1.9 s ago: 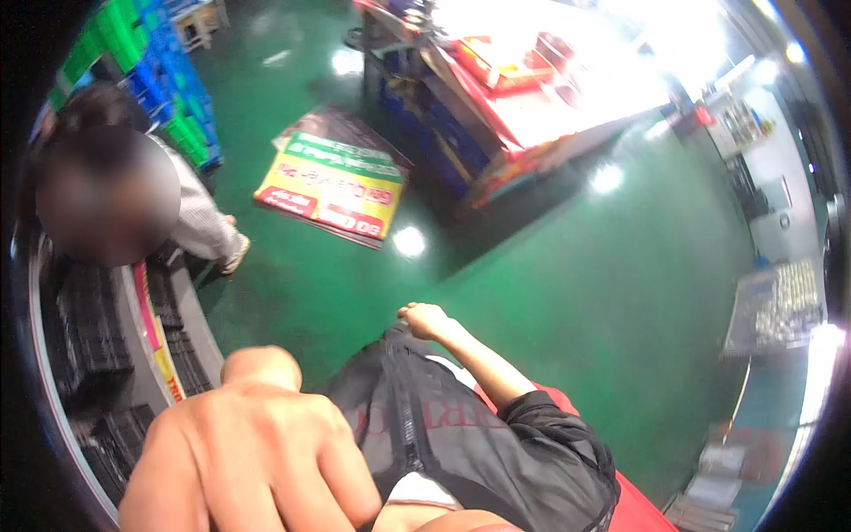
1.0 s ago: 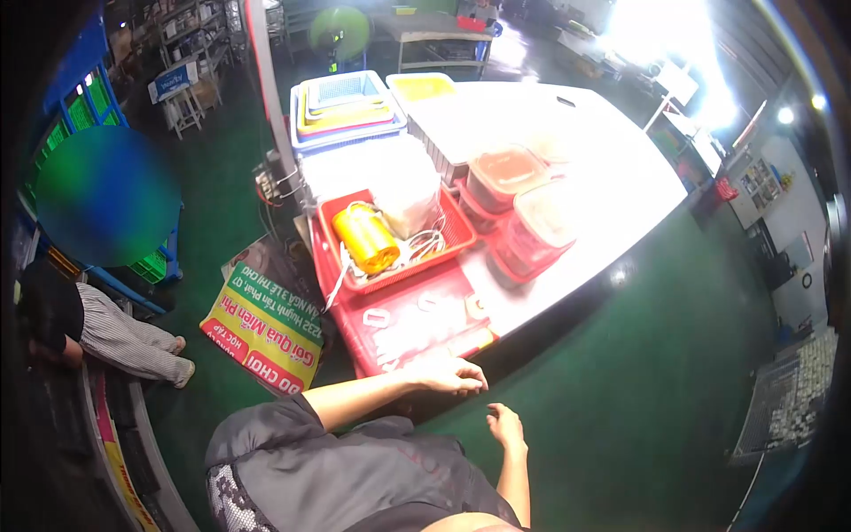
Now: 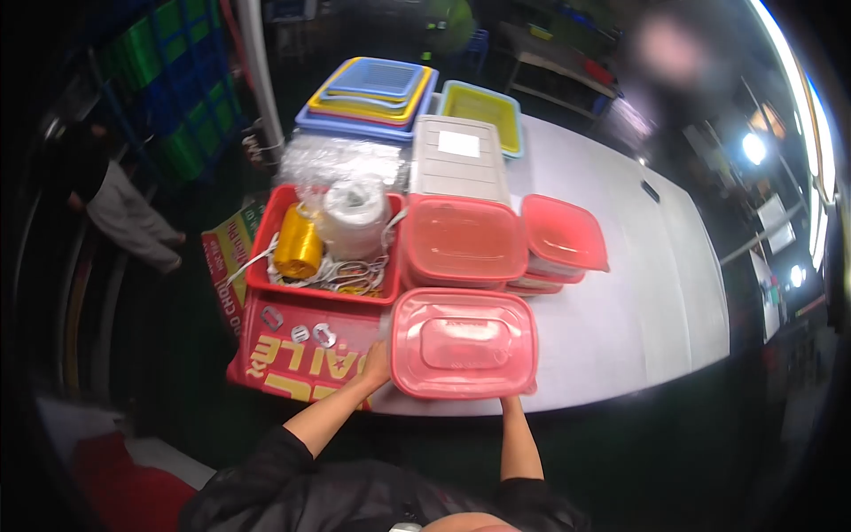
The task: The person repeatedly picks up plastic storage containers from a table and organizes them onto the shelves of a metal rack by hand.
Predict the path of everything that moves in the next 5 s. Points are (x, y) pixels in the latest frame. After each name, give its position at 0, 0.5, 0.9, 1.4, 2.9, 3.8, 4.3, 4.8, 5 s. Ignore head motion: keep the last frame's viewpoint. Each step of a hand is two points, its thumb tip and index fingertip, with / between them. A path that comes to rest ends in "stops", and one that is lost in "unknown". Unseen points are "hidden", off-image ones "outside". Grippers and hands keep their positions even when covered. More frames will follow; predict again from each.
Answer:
stack of three red-lidded clear containers with white labels: (463, 343) (311, 361) (93, 350) hidden hidden hidden hidden hidden hidden
left hand: (406, 352)/(401, 341) (187, 395)/(192, 386) (74, 397)/(71, 381) unknown
right hand: (504, 356)/(506, 350) (302, 426)/(303, 409) (97, 397)/(96, 386) unknown

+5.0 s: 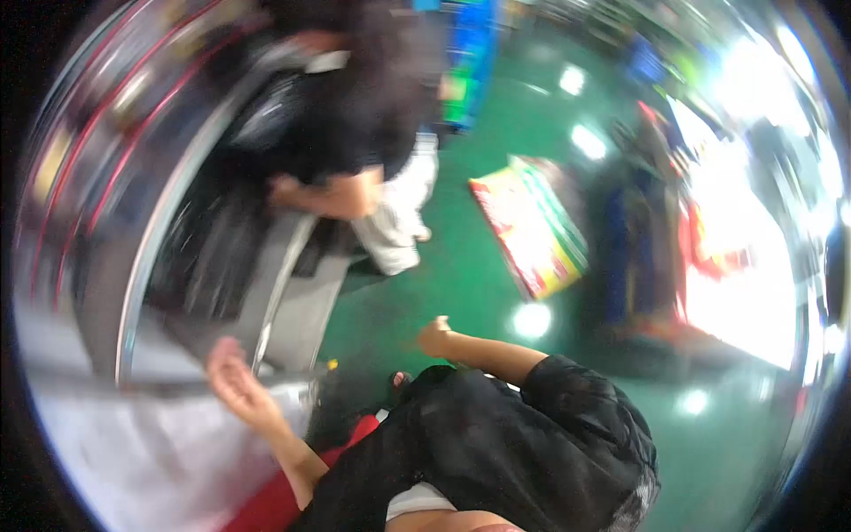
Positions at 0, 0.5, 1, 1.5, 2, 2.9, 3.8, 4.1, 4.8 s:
stack of three red-lidded clear containers with yellow 205 label: hidden (749, 257) (749, 257) (750, 258) (755, 282) (755, 309) (629, 345) (451, 355) (85, 249)
left hand: (244, 371)/(234, 353) (675, 295)/(684, 281) (725, 301)/(730, 294) (742, 317)/(740, 311) (743, 294)/(736, 291) (732, 306)/(727, 299) (596, 414)/(583, 395) (414, 447)/(407, 419) (61, 299)/(70, 295)
right hand: (426, 352)/(418, 343) (645, 368)/(645, 365) (712, 324)/(710, 324) (745, 277)/(741, 281) (747, 303)/(745, 304) (746, 298)/(738, 297) (652, 344)/(633, 333) (569, 372)/(505, 332) (125, 332)/(106, 240)

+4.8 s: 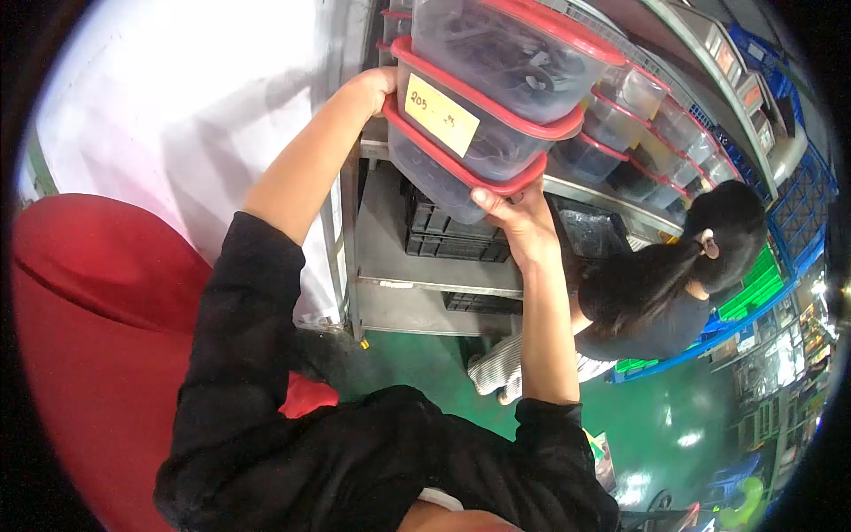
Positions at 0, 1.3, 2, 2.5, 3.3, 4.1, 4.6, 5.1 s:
stack of three red-lidded clear containers with yellow 205 label: (485, 106) (461, 75) (459, 66) (458, 70) (458, 65) (452, 56) (459, 75) (456, 64)
stack of two red-lidded clear containers: (537, 117) (537, 117) (537, 117) (537, 117) (537, 117) (537, 117) (537, 117) (542, 97)
left hand: (428, 75)/(432, 86) (416, 110)/(399, 95) (445, 144)/(403, 101) (453, 141)/(399, 96) (470, 127)/(408, 92) (459, 134)/(397, 87) (446, 120)/(397, 76) (435, 114)/(410, 78)
right hand: (474, 194)/(523, 148) (424, 130)/(507, 117) (443, 147)/(478, 116) (451, 150)/(491, 118) (480, 160)/(499, 123) (472, 165)/(496, 130) (505, 164)/(523, 137) (521, 121)/(579, 116)

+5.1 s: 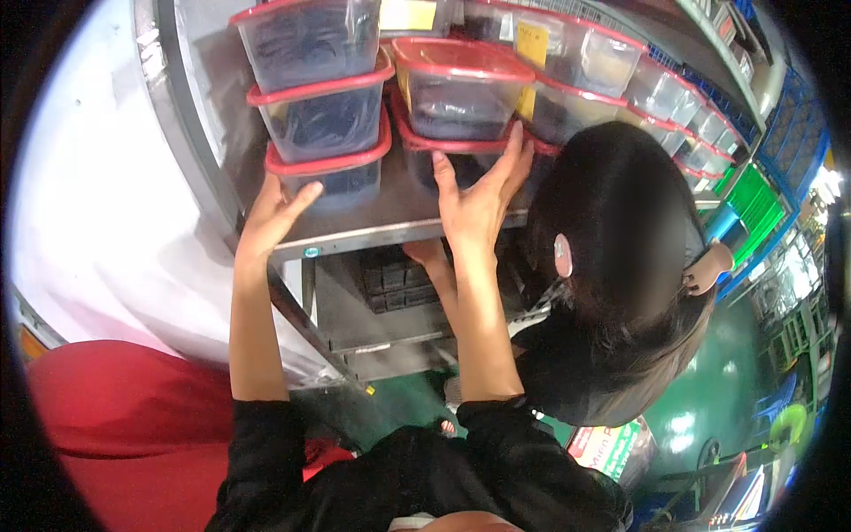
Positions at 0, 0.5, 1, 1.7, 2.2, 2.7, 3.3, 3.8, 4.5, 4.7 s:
stack of three red-lidded clear containers with yellow 205 label: (319, 113) (333, 103) (349, 97) (304, 122) (335, 126) (297, 142) (289, 119) (290, 117) (290, 124) (290, 124)
left hand: (323, 187)/(287, 142) (341, 190)/(311, 146) (341, 194)/(315, 150) (306, 257)/(277, 225) (269, 117)/(290, 121) (233, 141)/(252, 137) (223, 171)/(237, 156) (236, 153)/(251, 152) (223, 318)/(221, 290) (340, 314)/(339, 292)
right hand: (440, 160)/(525, 127) (423, 178)/(521, 139) (434, 181)/(525, 140) (435, 200)/(488, 152) (313, 231)/(359, 169) (283, 224)/(373, 159) (337, 153)/(372, 138) (333, 156)/(364, 143) (395, 371)/(388, 354) (489, 498)/(492, 490)

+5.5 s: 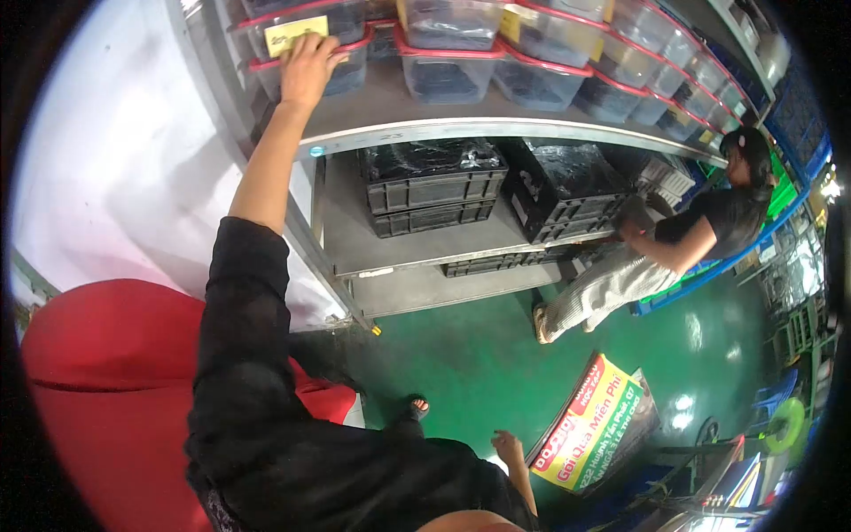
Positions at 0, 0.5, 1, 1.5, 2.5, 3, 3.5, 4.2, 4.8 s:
left hand: (341, 57)/(332, 46) (390, 69)/(390, 63) (402, 62)/(402, 42) (394, 82)/(397, 62) (360, 72)/(272, 61) (368, 66)/(285, 57) (589, 503)/(617, 484) outside unknown
right hand: (495, 443)/(494, 438) (492, 449)/(498, 441) (486, 435)/(492, 429) (483, 441)/(487, 435) (491, 449)/(494, 445) (487, 439)/(490, 434) outside outside unknown

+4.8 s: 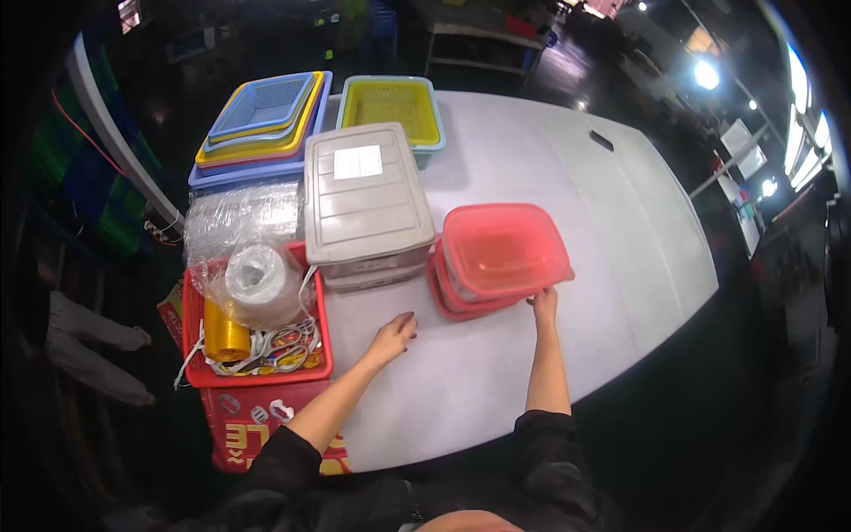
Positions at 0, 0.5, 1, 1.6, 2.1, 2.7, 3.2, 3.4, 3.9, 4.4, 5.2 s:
stack of three red-lidded clear containers with HH-287 label: (497, 261) (509, 289) outside hidden hidden hidden hidden hidden hidden hidden hidden
left hand: (413, 327)/(411, 319) (436, 311)/(423, 301) (366, 500)/(357, 483) outside unknown
right hand: (534, 279)/(530, 280) (523, 292)/(517, 292) (457, 472)/(458, 457) outside unknown

